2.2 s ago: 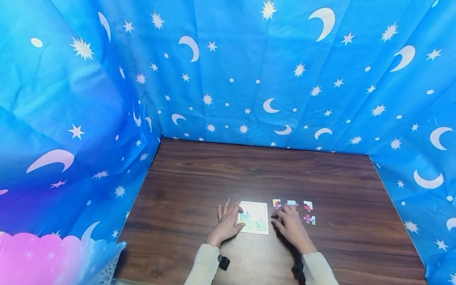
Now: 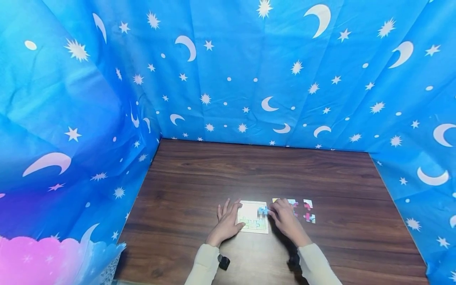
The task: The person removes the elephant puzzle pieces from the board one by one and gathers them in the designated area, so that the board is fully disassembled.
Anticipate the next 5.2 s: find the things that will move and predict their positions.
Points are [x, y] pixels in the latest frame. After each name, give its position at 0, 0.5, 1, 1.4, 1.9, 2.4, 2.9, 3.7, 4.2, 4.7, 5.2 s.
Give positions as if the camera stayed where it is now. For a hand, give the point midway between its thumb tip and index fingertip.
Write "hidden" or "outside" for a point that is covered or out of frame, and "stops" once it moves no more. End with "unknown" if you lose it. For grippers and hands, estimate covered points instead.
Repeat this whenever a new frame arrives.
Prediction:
blue edge puzzle piece: [263, 211] [277, 215] stops
blue and green corner puzzle piece: [261, 224] [261, 224] [261, 224] [261, 224] [261, 224] [261, 224] [261, 225] [281, 227] [309, 233] [314, 234] [314, 235]
right hand: [272, 211] [286, 216] [286, 219] [275, 222] [265, 226] [266, 224] [268, 221] [289, 223] [315, 230] [320, 232] [302, 226]

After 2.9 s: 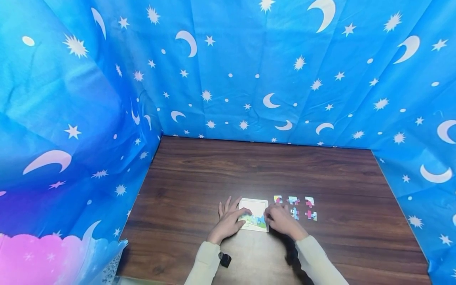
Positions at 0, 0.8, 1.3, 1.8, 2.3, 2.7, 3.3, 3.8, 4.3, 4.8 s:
blue and green corner puzzle piece: [262, 222] [282, 225] [311, 231] [316, 232] stops
blue and green edge puzzle piece: [254, 222] [254, 222] [254, 222] [254, 222] [254, 222] [254, 222] [254, 222] [261, 223] [284, 226] [294, 230]
right hand: [270, 219] [290, 221] [317, 228] [322, 230] [304, 224] [274, 222] [262, 224] [270, 223] [293, 228] [302, 231]

